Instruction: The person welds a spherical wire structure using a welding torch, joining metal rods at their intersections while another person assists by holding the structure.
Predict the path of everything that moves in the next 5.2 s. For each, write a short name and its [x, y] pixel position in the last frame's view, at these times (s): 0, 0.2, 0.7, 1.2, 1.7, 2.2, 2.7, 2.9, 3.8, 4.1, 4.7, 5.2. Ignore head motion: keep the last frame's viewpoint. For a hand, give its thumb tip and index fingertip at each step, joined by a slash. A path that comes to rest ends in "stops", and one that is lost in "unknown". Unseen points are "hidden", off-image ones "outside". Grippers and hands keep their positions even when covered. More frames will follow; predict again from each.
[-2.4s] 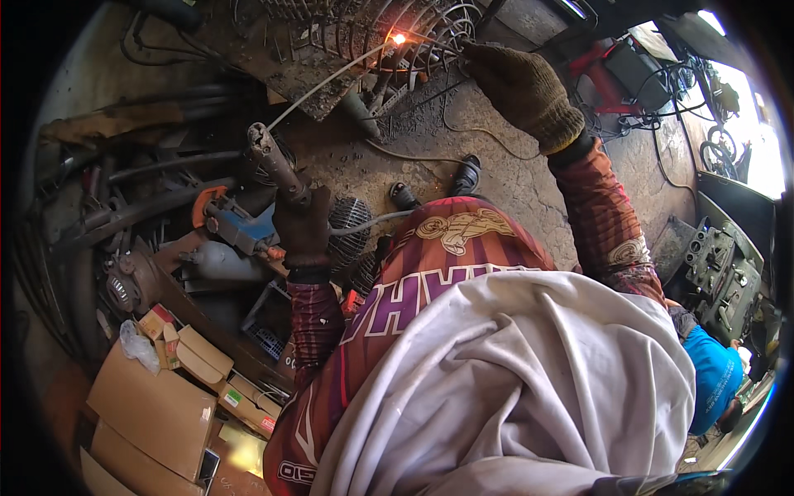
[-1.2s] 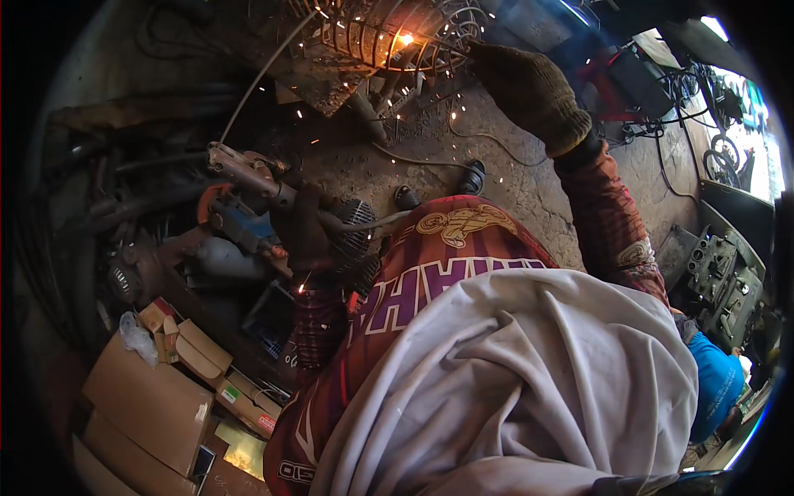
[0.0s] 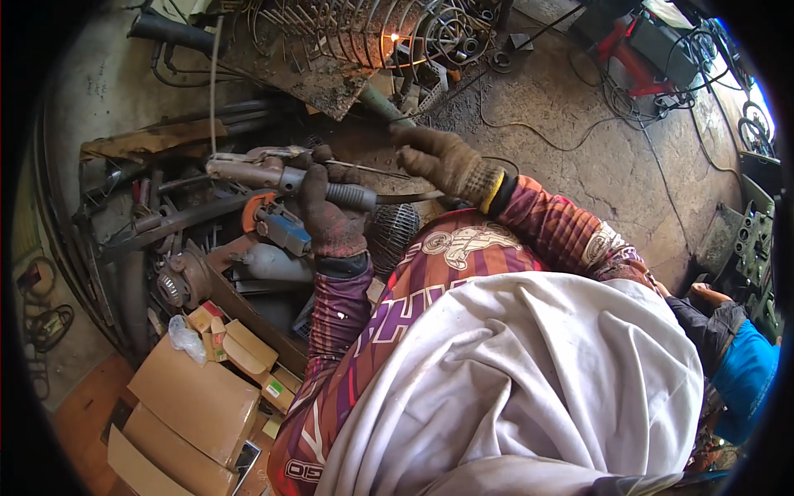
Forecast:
welding electrode holder with electrode: [285, 180] [265, 174] [233, 90] [233, 53] [242, 43] [246, 39] [236, 46] [235, 47] [231, 50] [234, 59] [329, 91] [342, 140]
short thin metal rod: [355, 166] [337, 159] [301, 106] [283, 78] [286, 69] [289, 65] [281, 71] [279, 71] [277, 69] [286, 77] [398, 101] [431, 93]
left hand: [314, 167]/[322, 152] [288, 160]/[295, 144] [245, 95]/[256, 75] [239, 59]/[264, 43] [253, 54]/[265, 35] [248, 45]/[274, 27] [240, 51]/[258, 33] [233, 51]/[261, 35] [236, 59]/[270, 44] [243, 66]/[264, 44] [368, 96]/[384, 90] [386, 141]/[375, 124]
right hand: [398, 157]/[391, 137] [406, 128]/[401, 116] [392, 92]/[389, 76] [405, 80]/[400, 64] [408, 76]/[393, 69] [402, 77]/[393, 69] [405, 82]/[403, 69] [400, 86]/[402, 72] [407, 104]/[410, 98] [424, 102]/[427, 99] [433, 135]/[427, 103] [474, 145]/[464, 120]

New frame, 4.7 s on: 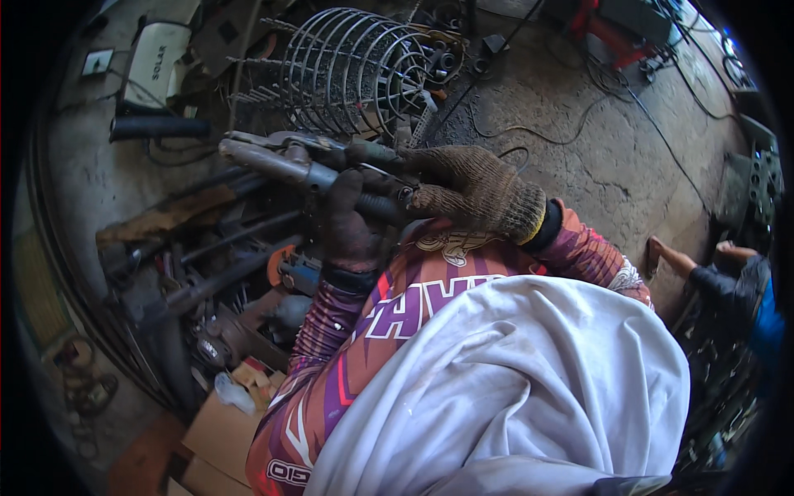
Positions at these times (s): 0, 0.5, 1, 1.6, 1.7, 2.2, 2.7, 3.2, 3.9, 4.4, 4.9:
welding electrode holder with electrode: [313, 177] [338, 218] [342, 219] [303, 229] [285, 222] [256, 164] [264, 143] [258, 145] [258, 161] [325, 186] [363, 168]
short thin metal rod: [380, 172] [411, 152] [448, 146] [380, 205] [360, 200] [318, 173] [315, 161] [308, 162] [313, 163] [440, 100] [405, 77]
left hand: [350, 175]/[365, 162] [378, 211]/[365, 194] [372, 211]/[361, 187] [336, 215]/[326, 193] [317, 207]/[311, 185] [283, 164]/[287, 143] [288, 150]/[298, 131] [282, 153]/[289, 132] [292, 166]/[297, 142] [364, 171]/[342, 156] [395, 145]/[380, 141]
right hand: [419, 202]/[408, 165] [463, 196]/[449, 169] [490, 180]/[480, 164] [412, 166]/[404, 162] [403, 156]/[405, 142] [369, 139]/[404, 130] [362, 135]/[400, 138] [366, 131]/[396, 136] [367, 193]/[375, 173] [486, 134]/[475, 110] [450, 83]/[436, 65]

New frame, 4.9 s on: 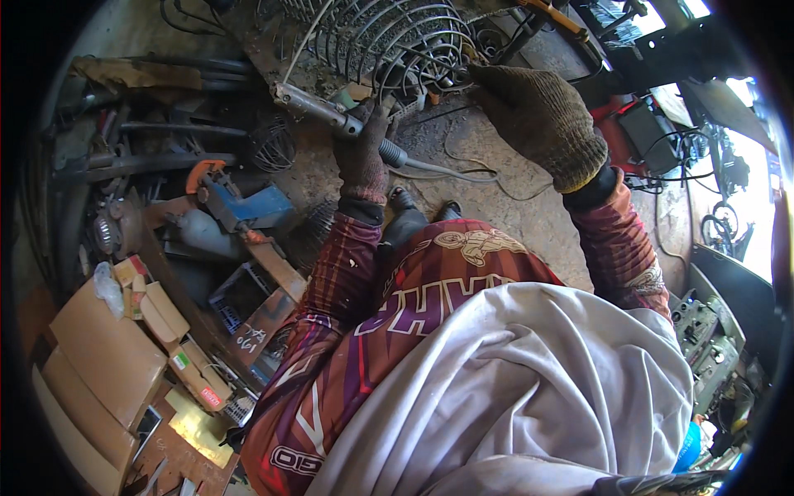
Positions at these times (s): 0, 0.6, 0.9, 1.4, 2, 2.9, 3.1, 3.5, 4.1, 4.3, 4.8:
welding electrode holder with electrode: [341, 120] [356, 121] [355, 126] [354, 129] [341, 153] [328, 236] [329, 233] [329, 244] [289, 211] [282, 208] [298, 214]
short thin metal rod: [442, 66] [419, 61] [420, 60] [415, 64] [420, 62] [392, 63] [399, 64] [406, 67] [418, 59] [424, 60] [416, 62]
left hand: [383, 117]/[371, 106] [395, 105]/[380, 105] [392, 104]/[372, 105] [391, 107]/[371, 106] [388, 132]/[367, 123] [370, 218]/[351, 211] [372, 216]/[356, 213] [372, 228]/[354, 224] [331, 217]/[317, 204] [324, 215]/[313, 203] [341, 220]/[327, 208]
right hand: [476, 94]/[474, 73] [466, 93]/[459, 72] [463, 93]/[455, 72] [456, 93]/[450, 71] [460, 90]/[451, 66] [436, 92]/[430, 75] [439, 90]/[433, 72] [442, 82]/[432, 71] [457, 84]/[455, 69] [456, 84]/[456, 69] [447, 86]/[447, 72]

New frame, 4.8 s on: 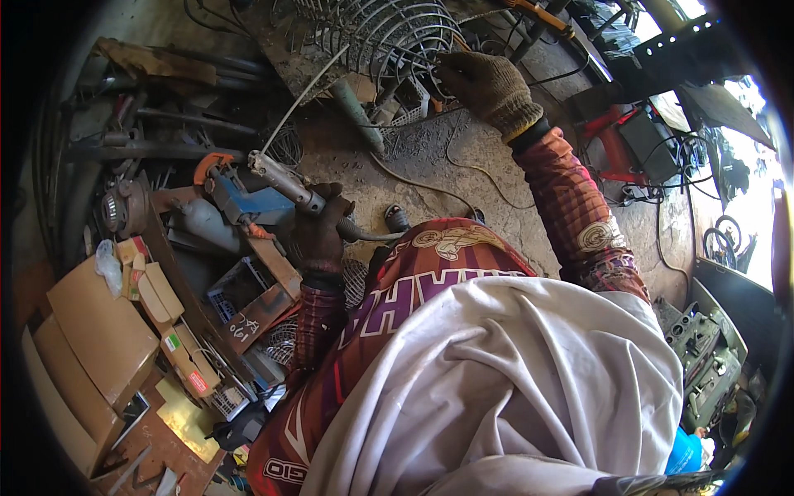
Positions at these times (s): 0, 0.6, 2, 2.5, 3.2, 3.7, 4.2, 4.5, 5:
welding electrode holder with electrode: [299, 192] [305, 206] [308, 181] [307, 177] [308, 170] [305, 167] [306, 164] [297, 174] [302, 165]
short thin metal rod: [414, 55] [410, 53] [416, 58] [417, 57] [417, 58] [437, 69] [438, 66] [421, 60] [418, 58]
left hand: [340, 200]/[327, 189] [345, 209]/[343, 213] [345, 196]/[346, 202] [346, 192]/[333, 181] [347, 187]/[333, 177] [340, 188]/[331, 176] [340, 183]/[333, 174] [335, 190]/[325, 182] [336, 185]/[328, 173]
right hand: [441, 76]/[443, 65] [440, 73]/[442, 60] [445, 82]/[445, 67] [446, 84]/[446, 69] [444, 86]/[444, 71] [454, 88]/[452, 79] [452, 87]/[448, 73] [447, 88]/[442, 70] [444, 81]/[445, 72]

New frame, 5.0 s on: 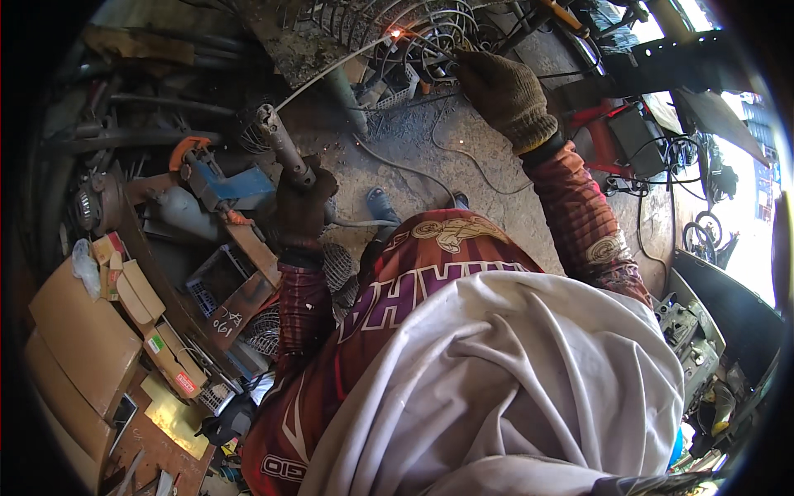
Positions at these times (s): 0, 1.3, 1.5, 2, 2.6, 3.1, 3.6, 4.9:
welding electrode holder with electrode: [289, 154] [282, 153] [291, 145] [299, 133] [295, 137] [291, 142] [286, 145] [300, 128]
short thin metal rod: [428, 43] [428, 46] [432, 44] hidden hidden [446, 53] [437, 43] [349, 135]
left hand: [327, 176]/[317, 162] [310, 166]/[307, 158] [324, 165]/[319, 154] [325, 168]/[314, 154] [318, 173]/[308, 159] [323, 166]/[313, 153] [325, 167]/[316, 152] [340, 142]/[326, 118]
right hand: [456, 72]/[455, 61] [460, 76]/[456, 58] [460, 74]/[459, 56] [477, 76]/[473, 63] [464, 77]/[462, 61] [467, 74]/[462, 58] [460, 70]/[463, 55] [379, 167]/[375, 140]

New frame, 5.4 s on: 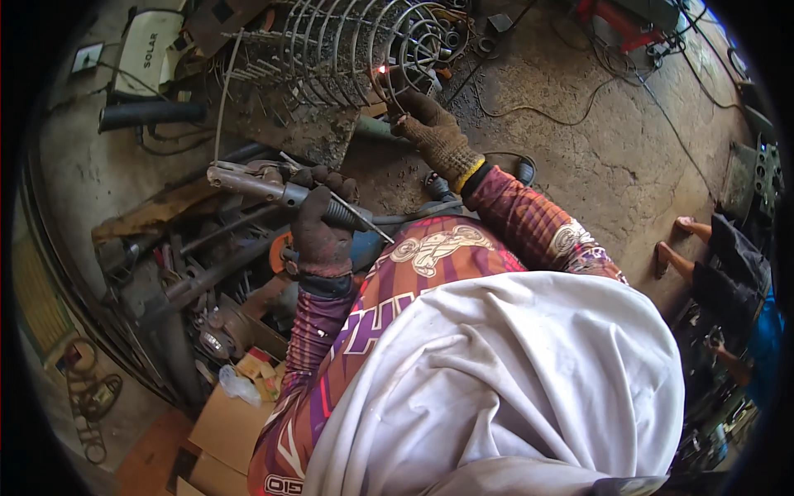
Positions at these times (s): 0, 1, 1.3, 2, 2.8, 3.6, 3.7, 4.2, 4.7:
welding electrode holder with electrode: [285, 193] [259, 139] [278, 143] [377, 164] [367, 230] [377, 234] [377, 232] [375, 224] [374, 218]
short thin metal rod: [340, 201] [313, 162] [335, 155] [421, 149] [413, 38] [415, 53] stops
left hand: [325, 192]/[307, 175] [294, 149]/[284, 125] [324, 148]/[311, 125] [431, 156]/[404, 139] [415, 225]/[394, 215] [422, 227]/[408, 221] [424, 227]/[413, 221] [426, 225]/[406, 216] [420, 219]/[405, 213]
right hand: [396, 121]/[394, 96] [384, 111]/[386, 90] [402, 157]/[402, 133] [467, 171]/[460, 156] [464, 47]/[443, 25] [460, 62]/[444, 47] stops

